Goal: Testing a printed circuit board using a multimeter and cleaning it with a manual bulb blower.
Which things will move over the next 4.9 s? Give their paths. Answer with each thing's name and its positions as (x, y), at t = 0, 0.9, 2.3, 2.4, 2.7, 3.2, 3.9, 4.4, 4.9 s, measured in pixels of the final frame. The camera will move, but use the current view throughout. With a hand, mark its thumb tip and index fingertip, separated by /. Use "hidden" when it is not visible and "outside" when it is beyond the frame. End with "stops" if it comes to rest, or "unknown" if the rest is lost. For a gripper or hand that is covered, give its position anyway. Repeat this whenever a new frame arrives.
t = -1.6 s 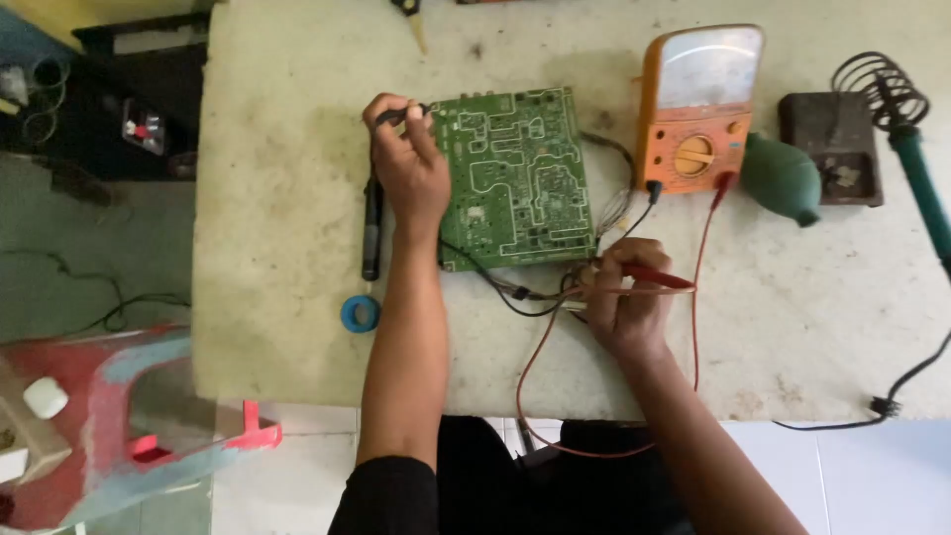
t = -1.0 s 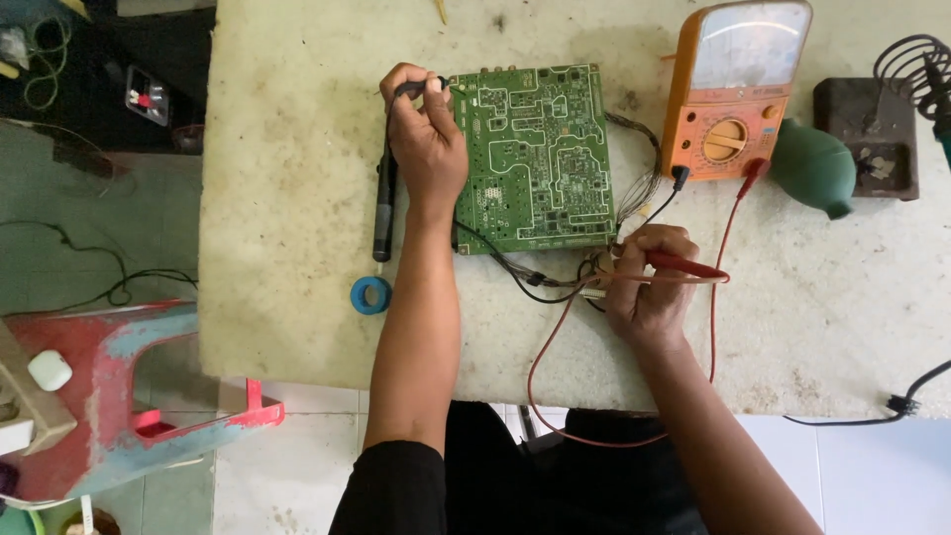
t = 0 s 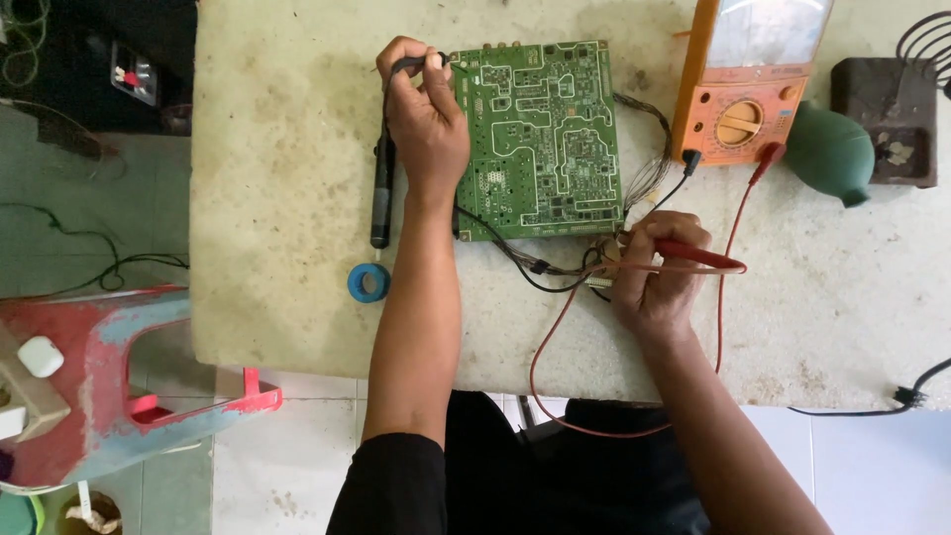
red multimeter probe: (692, 254) (745, 250) outside outside outside (597, 81) (521, 229) (500, 232) (484, 264)
left hand: (432, 68)/(433, 59) (430, 62)/(432, 59) (427, 68)/(431, 61) (426, 68)/(432, 65) (426, 68)/(432, 66) (428, 71)/(433, 60) (423, 70)/(426, 66) (417, 66)/(421, 61) (423, 56)/(413, 50)
right hand: (651, 236)/(656, 235) (689, 221)/(695, 217) (629, 0)/outside outside (629, 0)/outside (629, 2)/outside (476, 245)/(478, 232) (467, 244)/(474, 233) (466, 269)/(463, 244)

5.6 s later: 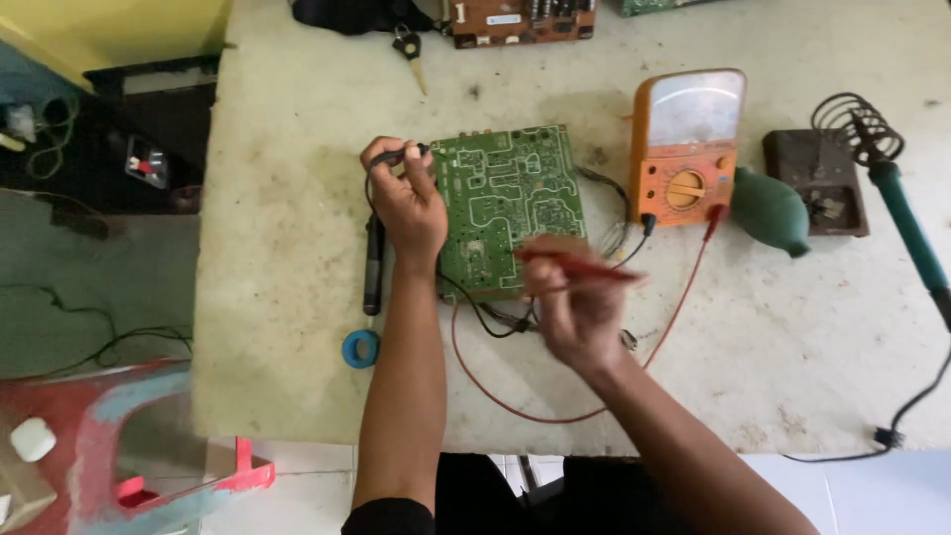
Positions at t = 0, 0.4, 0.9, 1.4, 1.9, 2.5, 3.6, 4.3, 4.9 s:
green printed circuit board: (508, 210) (507, 211) (510, 215) (518, 186) stops
red multimeter probe: (580, 267) (604, 200) (608, 215) (628, 205) stops
black multimeter probe: (406, 153) (406, 152) (392, 155) (398, 176) stops
left hand: (403, 149)/(395, 143) (408, 151)/(398, 145) (394, 155)/(385, 150) (428, 168)/(379, 160) stops
right hand: (525, 266)/(516, 260) (577, 181)/(582, 146) (565, 191)/(569, 164) (588, 171)/(606, 141) (584, 169)/(600, 142) (586, 170)/(599, 145) stops

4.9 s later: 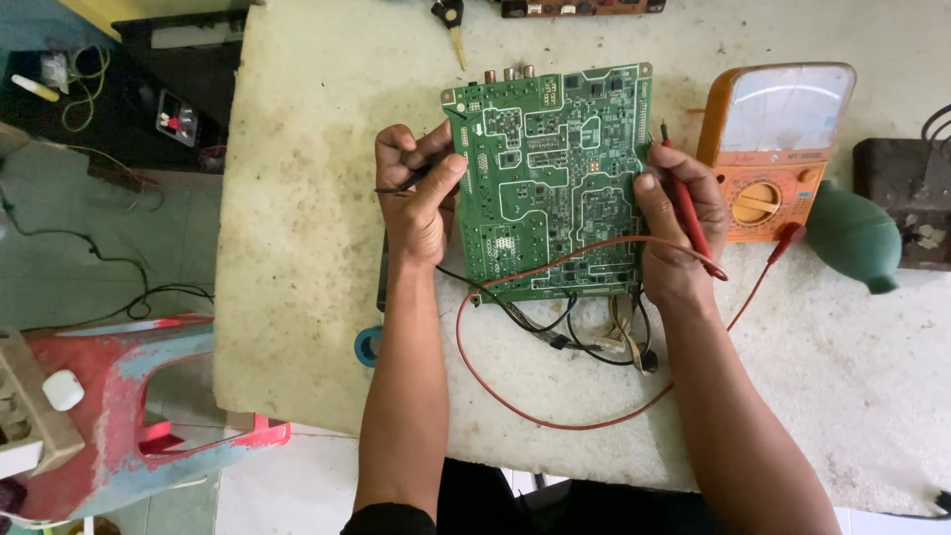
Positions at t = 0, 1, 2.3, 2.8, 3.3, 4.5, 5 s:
left hand: (458, 161)/(408, 151) (457, 161)/(407, 150) (458, 162)/(410, 153) (461, 160)/(413, 151) (472, 157)/(423, 149) stops

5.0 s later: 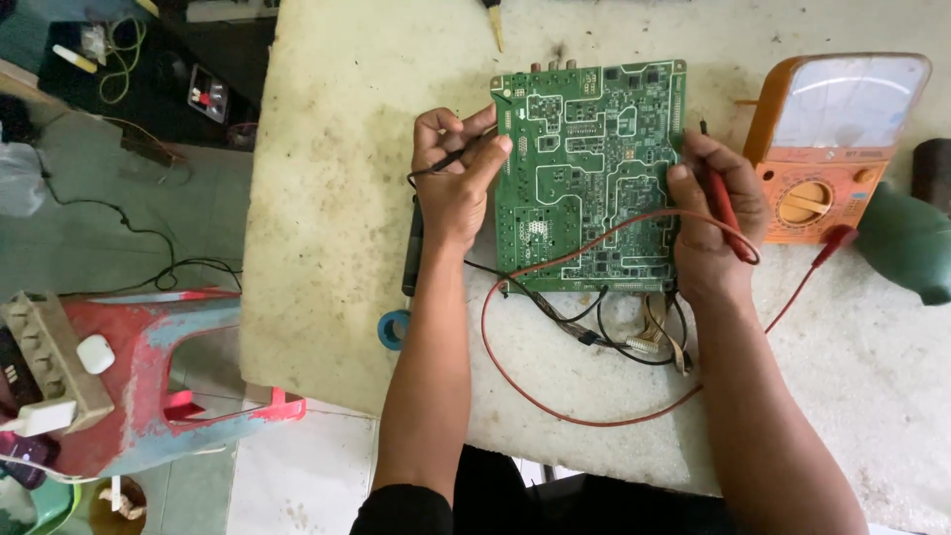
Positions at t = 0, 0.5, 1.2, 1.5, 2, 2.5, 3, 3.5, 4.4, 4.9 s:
green printed circuit board: (588, 178) (582, 186) (583, 187) (584, 185) (584, 185) (584, 185) (584, 185) (584, 188) (581, 62) (600, 64)
red multimeter probe: (724, 205) (706, 207) (725, 217) (738, 218) (722, 218) (731, 220) (731, 219) (687, 211) (675, 243) (675, 243)
black multimeter probe: (459, 153) (448, 155) (460, 131) (445, 114) (483, 58) (529, 65) (543, 81) (492, 136) (473, 83) (472, 87)
green rubber bulb blower: (906, 241) (906, 241) (906, 241) (906, 241) (906, 241) (906, 241) (906, 241) (906, 241) (906, 241) outside
left hand: (505, 139)/(457, 130) (470, 145)/(454, 116) (472, 137)/(439, 100) (458, 108)/(442, 91) (499, 50)/(475, 28) (555, 66)/(541, 45) (570, 85)/(560, 62) (528, 144)/(512, 161) (508, 43)/(495, 24) (508, 48)/(507, 32)
right hand: (677, 164)/(700, 137) (663, 177)/(686, 137) (698, 181)/(703, 140) (713, 181)/(722, 135) (692, 185)/(699, 140) (693, 185)/(702, 142) (694, 183)/(707, 139) (645, 208)/(674, 170) (836, 262)/(843, 244) outside

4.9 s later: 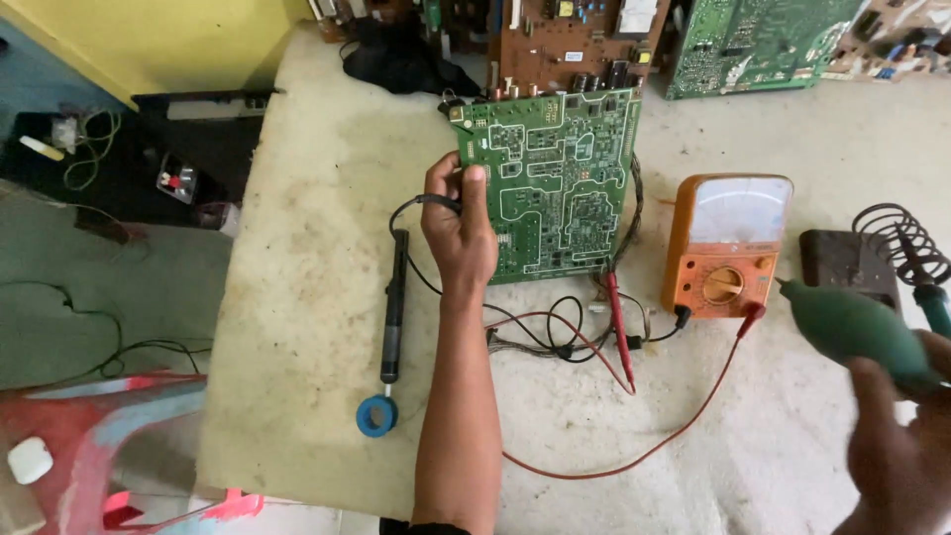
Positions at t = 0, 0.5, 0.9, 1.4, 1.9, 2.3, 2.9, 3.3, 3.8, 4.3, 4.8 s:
black multimeter probe: (446, 202) (446, 200) (449, 202) (451, 208) (449, 207) (451, 208) (472, 221) (468, 223) (464, 221) (453, 229) (452, 229)
green rubber bulb blower: (859, 333) (819, 224) (747, 170) (694, 182) (684, 185) (749, 160) (537, 67) (534, 57) (785, 172) (739, 75) (824, 139)
left hand: (475, 175)/(473, 159) (476, 171)/(472, 158) (478, 173)/(470, 162) (481, 180)/(472, 165) (478, 179)/(469, 168) (486, 180)/(477, 157) (497, 184)/(484, 141) (495, 186)/(480, 143) (490, 182)/(469, 146) stops
right hand: (863, 360)/(913, 336) (887, 157)/(815, 149) (846, 146)/(779, 131) (674, 184)/(722, 164) (665, 183)/(693, 187) (733, 172)/(772, 124) (495, 79)/(504, 53) (496, 65)/(508, 38) (792, 173)/(774, 161) (710, 55)/(724, 61) (851, 134)/(806, 114)

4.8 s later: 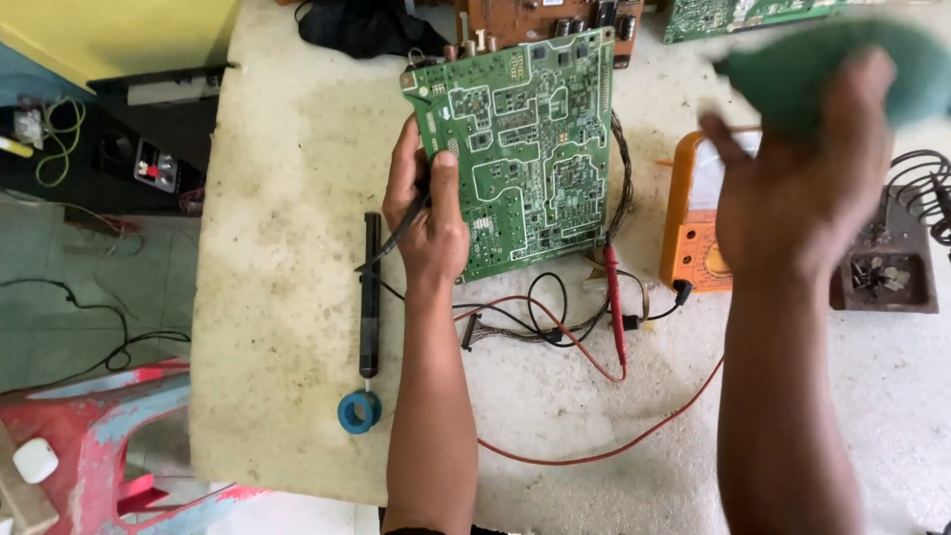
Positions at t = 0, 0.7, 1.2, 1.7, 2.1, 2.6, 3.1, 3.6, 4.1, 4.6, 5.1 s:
green printed circuit board: (517, 155) (516, 155) (520, 155) (521, 154) (523, 155) (523, 179) stops
green rubber bulb blower: (840, 77) (744, 197) (735, 202) (734, 199) (704, 217) (647, 213) (645, 215) (618, 232) (661, 227) (676, 222) (672, 197)
right hand: (872, 69)/(817, 47) (738, 211)/(726, 176) (732, 213)/(740, 165) (727, 209)/(738, 163) (668, 229)/(698, 171) (616, 210)/(686, 182) (607, 217)/(667, 184) (582, 233)/(604, 208) (626, 220)/(653, 205) (640, 212)/(670, 192) (638, 182)/(673, 163)

